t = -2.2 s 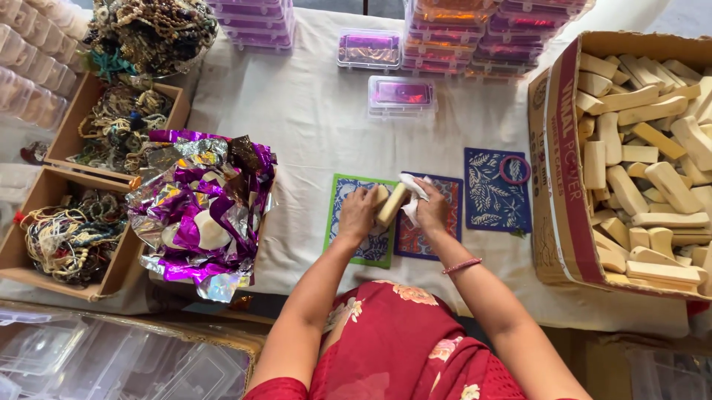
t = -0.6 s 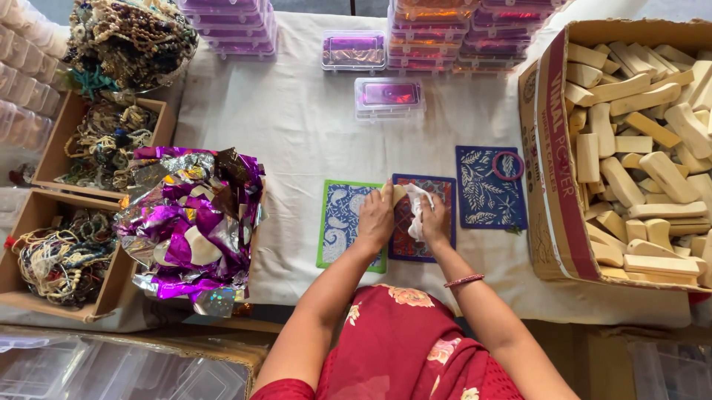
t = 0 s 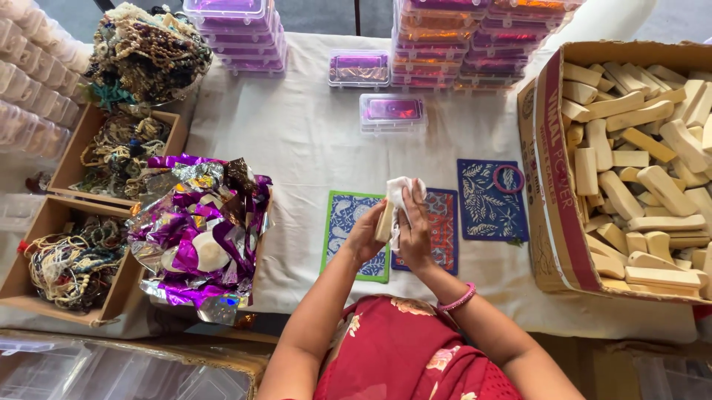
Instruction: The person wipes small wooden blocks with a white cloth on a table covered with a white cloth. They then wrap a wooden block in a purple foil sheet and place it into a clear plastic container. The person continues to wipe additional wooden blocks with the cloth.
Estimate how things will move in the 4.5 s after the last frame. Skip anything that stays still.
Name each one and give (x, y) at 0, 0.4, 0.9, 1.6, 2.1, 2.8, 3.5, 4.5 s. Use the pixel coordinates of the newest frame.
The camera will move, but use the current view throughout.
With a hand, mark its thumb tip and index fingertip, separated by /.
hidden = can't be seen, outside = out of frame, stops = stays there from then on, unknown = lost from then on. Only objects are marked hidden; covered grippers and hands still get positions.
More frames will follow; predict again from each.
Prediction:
pair of small wooden blocks: (385, 221) (403, 193) (402, 201) (395, 193) (369, 197) (391, 221) (385, 222) (395, 217)
white wiping cloth: (399, 200) (374, 210) (367, 225) (381, 208) (389, 223) (400, 207) stops
left hand: (382, 203)/(396, 200) (379, 202)/(397, 198) (379, 206)/(401, 205) (380, 203)/(394, 193) (363, 196)/(356, 181) (390, 237)/(384, 212) (390, 235)/(383, 212) (396, 233)/(386, 211)
right hand: (400, 212)/(404, 188) (376, 215)/(370, 203) (362, 233)/(359, 220) (369, 227)/(373, 202) (377, 220)/(378, 196) (399, 201)/(404, 198) (389, 209)/(394, 190) (403, 193)/(411, 196)

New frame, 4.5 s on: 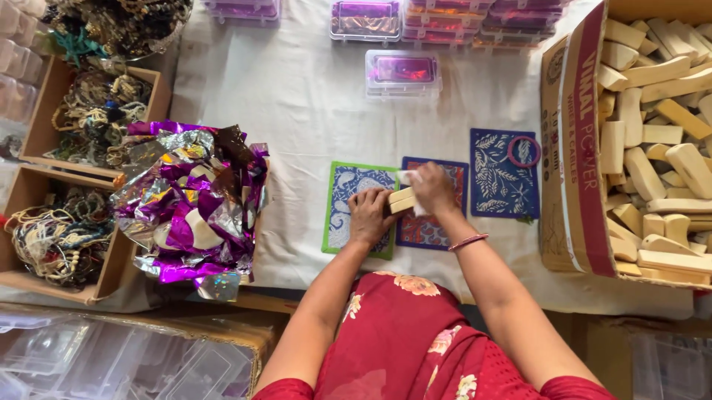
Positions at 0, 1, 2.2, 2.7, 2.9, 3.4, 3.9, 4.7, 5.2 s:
pair of small wooden blocks: (400, 200) (396, 203) (407, 170) (387, 168) (400, 187) (392, 199) stops
white wiping cloth: (412, 189) (411, 181) (402, 183) (400, 203) (430, 199) (419, 191) (411, 189) (429, 184) (426, 187)
left hand: (400, 217)/(391, 193) (398, 218)/(388, 195) (396, 181)/(415, 175) (390, 169)/(381, 150) (401, 197)/(391, 169) (390, 216)/(387, 190) (389, 211)/(384, 192) (396, 211)/(388, 190) (398, 214)/(386, 190)
right hand: (410, 174)/(417, 177) (403, 188)/(409, 183) (389, 199)/(386, 181) (401, 190)/(399, 175) (419, 211)/(419, 177) (393, 192)/(403, 175) (386, 199)/(388, 180) (418, 194)/(412, 177) (412, 189)/(413, 181)

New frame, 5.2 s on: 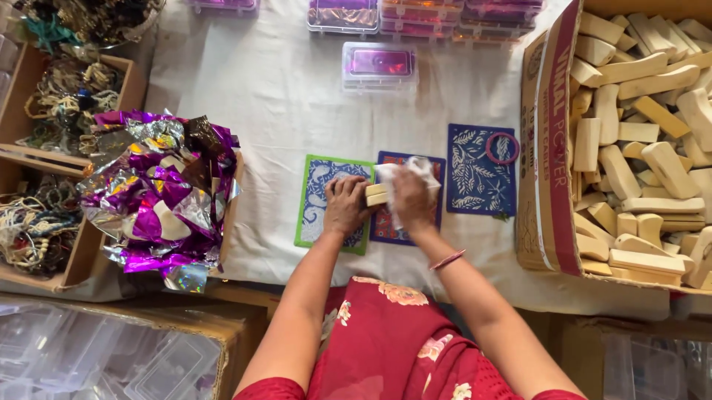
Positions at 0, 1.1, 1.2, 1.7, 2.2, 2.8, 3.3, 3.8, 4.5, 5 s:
pair of small wooden blocks: (376, 194) (407, 185) (397, 186) (386, 196) (378, 189) (362, 177) hidden hidden hidden (419, 184)
white wiping cloth: (406, 180) (434, 191) (425, 198) (401, 182) (406, 170) (381, 203) (397, 190) (405, 172) (410, 175) (448, 184)
left hand: (378, 207)/(366, 183) (405, 196)/(399, 169) (403, 184)/(399, 172) (384, 185)/(397, 184) (372, 179)/(392, 181) (366, 176)/(362, 159) (374, 203)/(375, 189) (384, 212)/(380, 187) (383, 207)/(377, 187) (415, 195)/(417, 166)
right hand: (392, 182)/(394, 174) (426, 197)/(429, 174) (423, 196)/(430, 177) (401, 177)/(401, 165) (402, 170)/(403, 161) (372, 201)/(376, 183) (368, 199)/(376, 177) (385, 179)/(382, 164) (385, 196)/(391, 178) (461, 176)/(458, 181)

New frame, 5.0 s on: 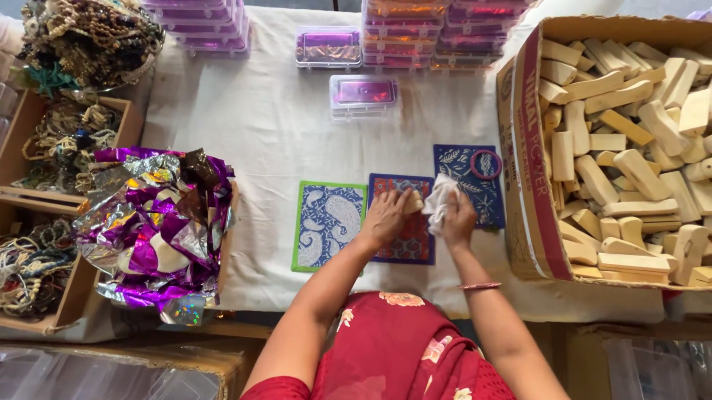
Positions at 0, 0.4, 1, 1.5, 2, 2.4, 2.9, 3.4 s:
pair of small wooden blocks: (412, 202) (404, 223) (404, 213) (408, 200) (374, 185) (385, 215) (392, 214) (396, 216)
white wiping cloth: (439, 201) (411, 192) (412, 197) (410, 198) (384, 221) (418, 203) (411, 202) (433, 200)
left hand: (409, 213)/(408, 186) (402, 206)/(413, 206) (400, 203)/(410, 201) (400, 218)/(399, 194) (371, 188)/(363, 174) (382, 231)/(370, 210) (376, 235)/(369, 212) (388, 237)/(376, 202)
right hand: (452, 193)/(449, 198) (416, 181)/(415, 170) (406, 174)/(397, 179) (425, 188)/(406, 182) (379, 216)/(384, 193) (402, 212)/(395, 198) (414, 186)/(411, 176) (441, 194)/(437, 181)

